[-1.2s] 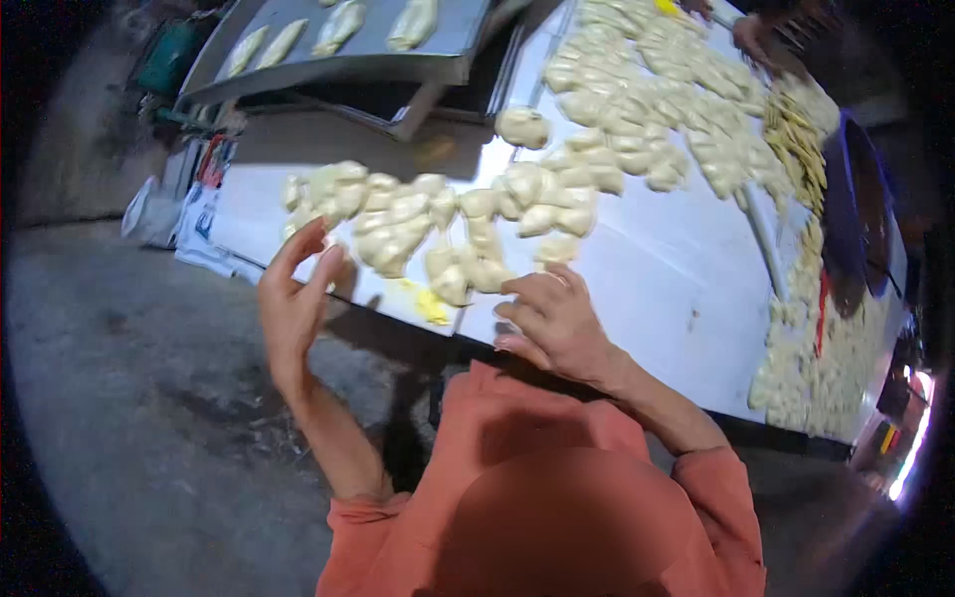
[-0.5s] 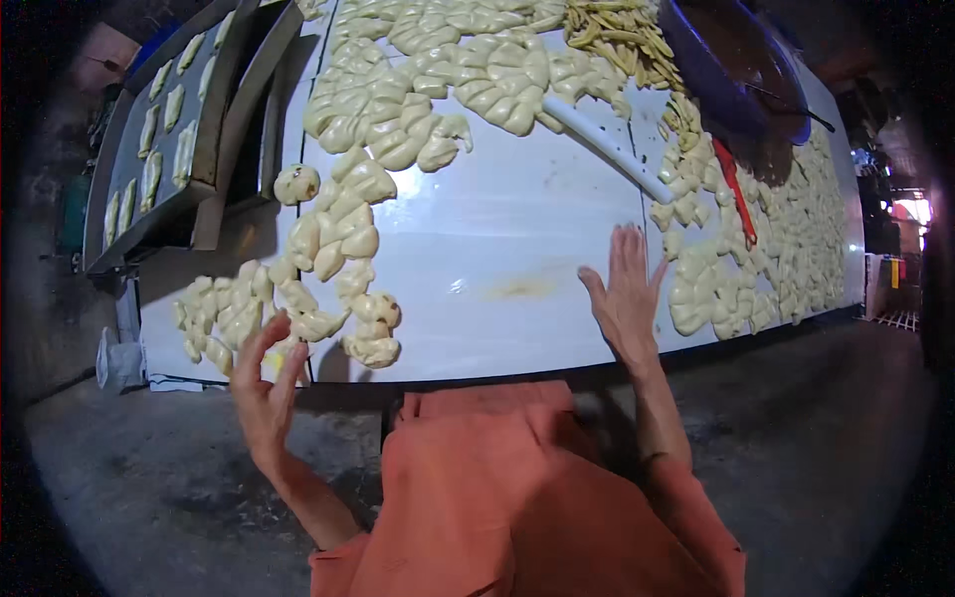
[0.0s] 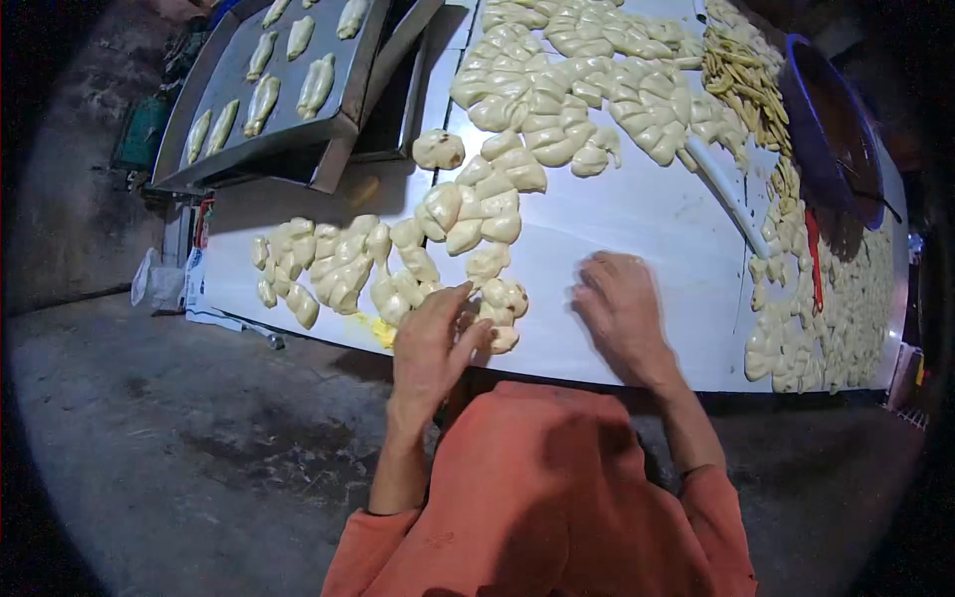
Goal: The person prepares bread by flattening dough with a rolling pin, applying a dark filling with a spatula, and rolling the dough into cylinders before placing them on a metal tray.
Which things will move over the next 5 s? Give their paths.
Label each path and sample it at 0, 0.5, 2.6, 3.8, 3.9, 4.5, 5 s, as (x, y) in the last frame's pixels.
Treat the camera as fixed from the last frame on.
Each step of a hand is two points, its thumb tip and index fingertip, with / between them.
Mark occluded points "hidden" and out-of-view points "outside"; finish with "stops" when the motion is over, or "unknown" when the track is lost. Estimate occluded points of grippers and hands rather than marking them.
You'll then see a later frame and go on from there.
white rolling pin: (728, 197) (728, 197) (728, 197) (728, 197) (728, 197) (713, 206) (606, 273)
pale dough piece: (504, 297) (542, 297) (577, 282) (598, 280) (600, 276) (598, 283) (599, 267)
left hand: (485, 323)/(468, 285) (496, 325)/(483, 280) (550, 313)/(555, 269) (599, 354)/(598, 290) (595, 356)/(595, 289) (603, 364)/(591, 298) (596, 293)/(564, 240)
right hand: (579, 298)/(587, 268) (558, 286)/(562, 279) (554, 299)/(559, 282) (590, 335)/(610, 275) (591, 335)/(614, 274) (719, 237)/(729, 211) (621, 269)/(620, 229)

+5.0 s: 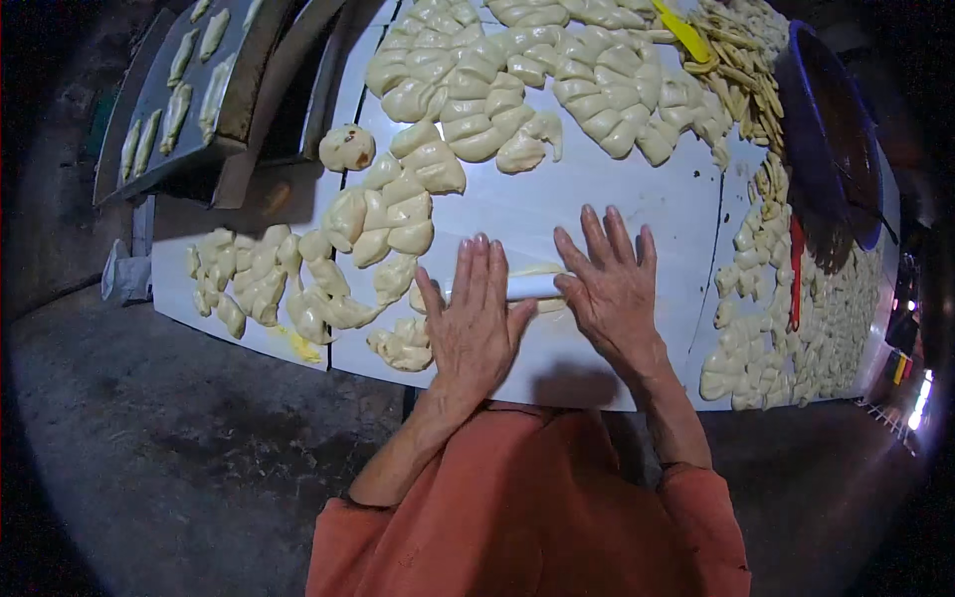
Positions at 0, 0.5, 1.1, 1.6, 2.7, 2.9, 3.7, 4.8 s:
white rolling pin: (537, 285) (531, 245) (549, 267) (563, 257) (543, 216) (541, 220) (553, 332) (666, 224)
left hand: (527, 303)/(492, 245) (529, 213)/(496, 145) (525, 263)/(506, 210) (521, 260)/(502, 209) (515, 160)/(488, 110) (521, 166)/(493, 113) (533, 348)/(519, 291) (494, 155)/(505, 126)
right hand: (559, 277)/(560, 231) (555, 266)/(555, 210) (570, 316)/(589, 256) (615, 352)/(634, 310) (572, 166)/(590, 121) (560, 246)/(572, 198) (565, 347)/(565, 309) (557, 199)/(584, 168)

